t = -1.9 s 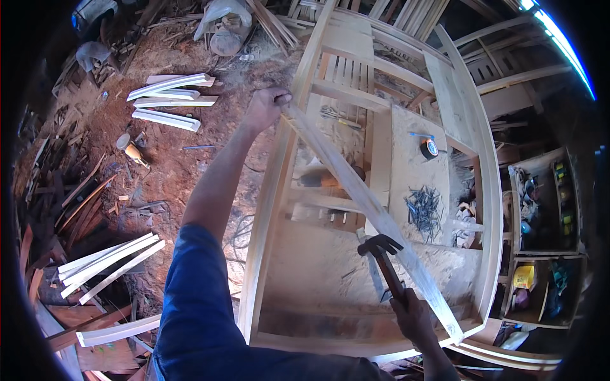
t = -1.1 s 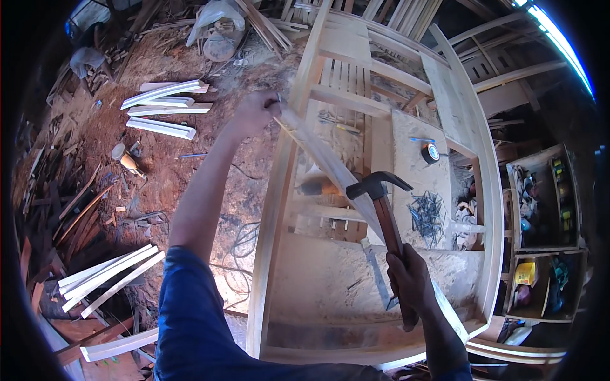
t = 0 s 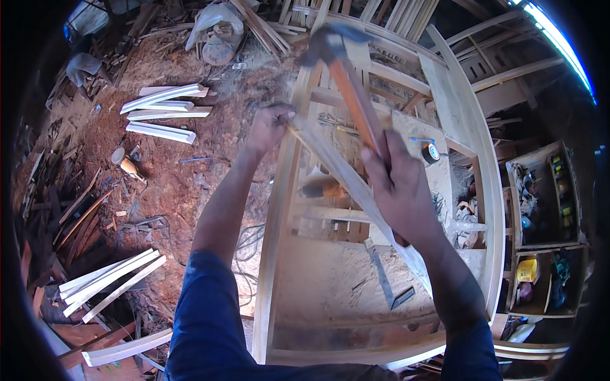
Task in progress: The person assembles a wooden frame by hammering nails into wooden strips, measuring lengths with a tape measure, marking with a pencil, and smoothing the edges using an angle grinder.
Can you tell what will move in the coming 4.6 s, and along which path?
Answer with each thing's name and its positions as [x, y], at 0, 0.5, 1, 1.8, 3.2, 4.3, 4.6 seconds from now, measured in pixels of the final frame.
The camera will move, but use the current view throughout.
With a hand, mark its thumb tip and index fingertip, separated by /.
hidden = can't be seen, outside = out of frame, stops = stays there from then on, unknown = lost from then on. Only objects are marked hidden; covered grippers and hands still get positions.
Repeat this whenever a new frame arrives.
claw hammer with wooden handle: [358, 105] [354, 74] [461, 244] [496, 337] [457, 308] [403, 254] [398, 263]
metal try square: [385, 282] [385, 282] [385, 282] [385, 282] [278, 329] [274, 324] [274, 323]
pale weathered wooden strip: [367, 203] [361, 199] [388, 215] stops
left hand: [291, 115]/[293, 109] [286, 116]/[288, 112] [281, 120]/[285, 116] [401, 302]/[399, 289] [305, 354]/[299, 351] stops
right hand: [368, 155]/[378, 153] [341, 126]/[353, 123] [455, 281]/[454, 281] [486, 352]/[481, 347] [451, 325]/[444, 320] [392, 293]/[389, 291] [388, 301]/[385, 298]

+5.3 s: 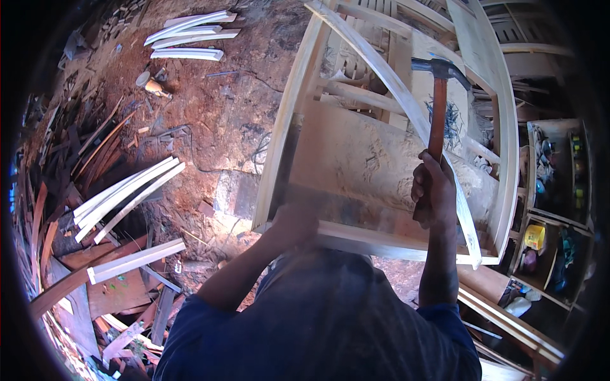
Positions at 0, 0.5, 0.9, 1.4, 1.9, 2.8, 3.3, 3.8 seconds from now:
claw hammer with wooden handle: [437, 124] [435, 125] [431, 124] [433, 126] [437, 131] [421, 135] [391, 30] [367, 9]
metal try square: [284, 171] [285, 176] [286, 173] [285, 173] [284, 173] [287, 189] stops
pale weathered wooden strip: [410, 107] [410, 107] [410, 107] [410, 107] [410, 107] [410, 107] [397, 106] [395, 105]
left hand: [316, 219]/[310, 222] [315, 217]/[310, 217] [311, 219]/[310, 217] [314, 218]/[307, 222] [314, 216]/[304, 221] [297, 76]/[299, 77] [311, 6]/[312, 14] [313, 4]/[317, 10]
right hand: [424, 155]/[422, 158] [424, 159]/[419, 160] [422, 155]/[416, 156] [422, 156]/[418, 159] [428, 162]/[423, 164] [413, 154]/[415, 164] [391, 46]/[396, 60] [368, 16]/[377, 19]

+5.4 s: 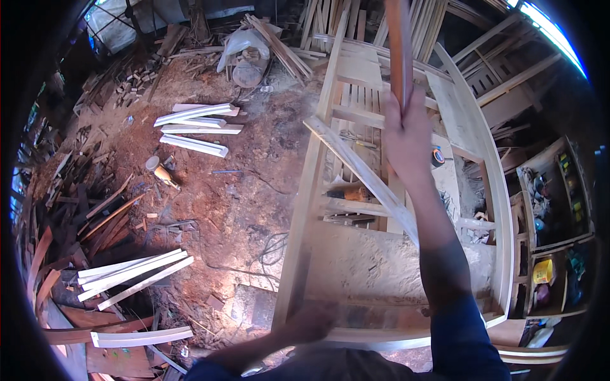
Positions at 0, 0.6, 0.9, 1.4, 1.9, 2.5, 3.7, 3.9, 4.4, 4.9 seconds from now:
claw hammer with wooden handle: [400, 52] [446, 202] [454, 224] [446, 234] stops
metal try square: [299, 284] [309, 286] [408, 265] [415, 255] stops
pale weathered wooden strip: [393, 205] [393, 205] [393, 205] [403, 233] [401, 253] [359, 244] hidden hidden [392, 292] [392, 292]
pale pinkish wooden strip: hidden hidden hidden hidden hidden hidden hidden [120, 263] [119, 259] [166, 156]
long greyish wooden strip: hidden hidden hidden hidden hidden hidden hidden [119, 265] [127, 268] [149, 197]
large wooden frame: [400, 181] [400, 181] [400, 181] [427, 186] [406, 235] [384, 222] hidden hidden [432, 169] [432, 169]
left hand: [334, 321]/[336, 316] [341, 322]/[339, 316] [424, 288]/[421, 281] [394, 335]/[386, 337] outside outside [125, 294]/[121, 288] [114, 277]/[114, 273] [114, 291]/[115, 285] [126, 214]/[126, 209]
right hand: [381, 103]/[389, 104] [450, 236]/[454, 235] [456, 240]/[460, 235] [454, 288]/[456, 285] [456, 331]/[458, 330] [367, 328]/[377, 312] [224, 289]/[231, 286] [197, 298]/[202, 299] [170, 294]/[177, 299] [158, 217]/[164, 212]

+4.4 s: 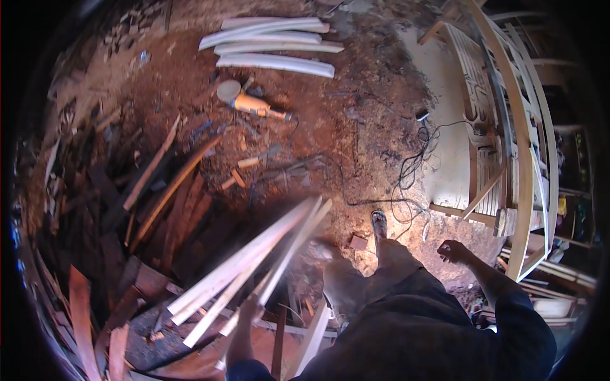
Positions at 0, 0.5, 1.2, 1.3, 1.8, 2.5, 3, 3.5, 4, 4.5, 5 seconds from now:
pale pinkish wooden strip: [250, 255] [408, 82] [520, 40] [520, 52] [527, 82] [532, 88] [530, 89] stops
long greyish wooden strip: [284, 262] [427, 145] [532, 26] [523, 39] [511, 11] [497, 7] [498, 14] [517, 23] stops
small bunch of nails: hidden hidden hidden hidden hidden hidden hidden hidden [533, 154] [539, 160] [536, 104]
left hand: [262, 306]/[254, 297] [357, 177]/[345, 168] [512, 30]/[507, 27] [505, 37]/[500, 38] [484, 3]/[480, 4] [483, 6]/[482, 5] [483, 10]/[481, 7] [504, 42]/[508, 43] [516, 58]/[517, 61] [528, 75]/[529, 78] [534, 84]/[535, 86]
right hand: [438, 251]/[441, 253] [418, 167]/[416, 158] [505, 50]/[508, 56] [503, 45]/[504, 51] [515, 68]/[518, 78] [513, 74]/[516, 82] [513, 74]/[517, 84] [531, 136]/[529, 140] [535, 154]/[533, 156] [539, 157]/[537, 160] [536, 101]/[534, 103]

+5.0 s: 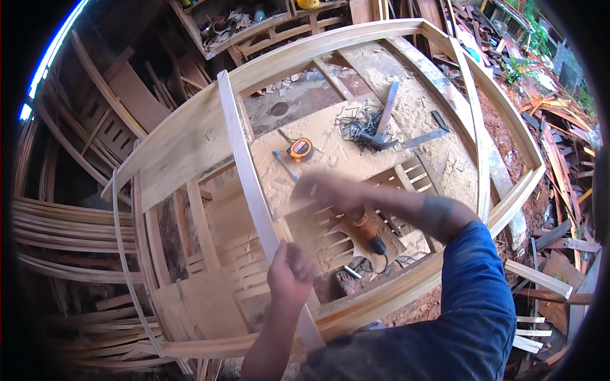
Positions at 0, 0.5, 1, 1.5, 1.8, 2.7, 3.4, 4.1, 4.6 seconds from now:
claw hammer with wooden handle: [386, 114] [386, 114] [433, 204] outside [318, 366] outside outside outside outside
pale pinkish wooden strip: [257, 205] [257, 205] [257, 205] [257, 205] [280, 221] [275, 231] [268, 232] [283, 211] [277, 215]
small bunch of nails: [303, 190] [248, 330] [241, 328] [305, 329] [311, 325] [317, 327] [314, 323] hidden hidden
left hand: [280, 241]/[296, 250] [244, 330]/[244, 324] [245, 317]/[248, 320] [312, 337]/[316, 333] [316, 331]/[318, 328] [319, 332]/[324, 333] [316, 328]/[322, 327] [319, 260]/[318, 255] [316, 259]/[314, 254]
right hand: [302, 201]/[301, 194] [379, 126]/[376, 125] [435, 229]/[442, 223] outside [309, 370]/[317, 368] outside outside outside outside

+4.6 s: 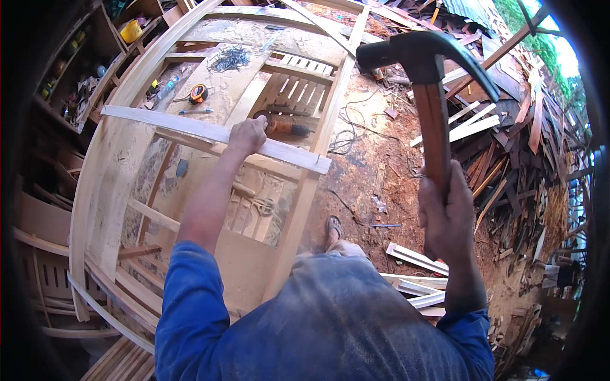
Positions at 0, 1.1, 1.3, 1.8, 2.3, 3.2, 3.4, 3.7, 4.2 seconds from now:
claw hammer with wooden handle: [434, 129] [426, 178] [384, 130] [414, 111] [352, 173] [256, 310] outside outside outside
pale pinkish wooden strip: [213, 131] [215, 128] [206, 132] [209, 131] [163, 136] stops
left hand: [264, 124]/[260, 127] [269, 123]/[267, 125] [259, 128]/[259, 129] [257, 123]/[257, 122] [269, 215]/[271, 212] [319, 380]/[318, 380] outside outside outside
right hand: [417, 183]/[423, 181] [429, 198]/[419, 185] [402, 168]/[408, 169] [425, 158]/[426, 165] [366, 191]/[372, 186] [273, 317]/[275, 311] outside outside outside

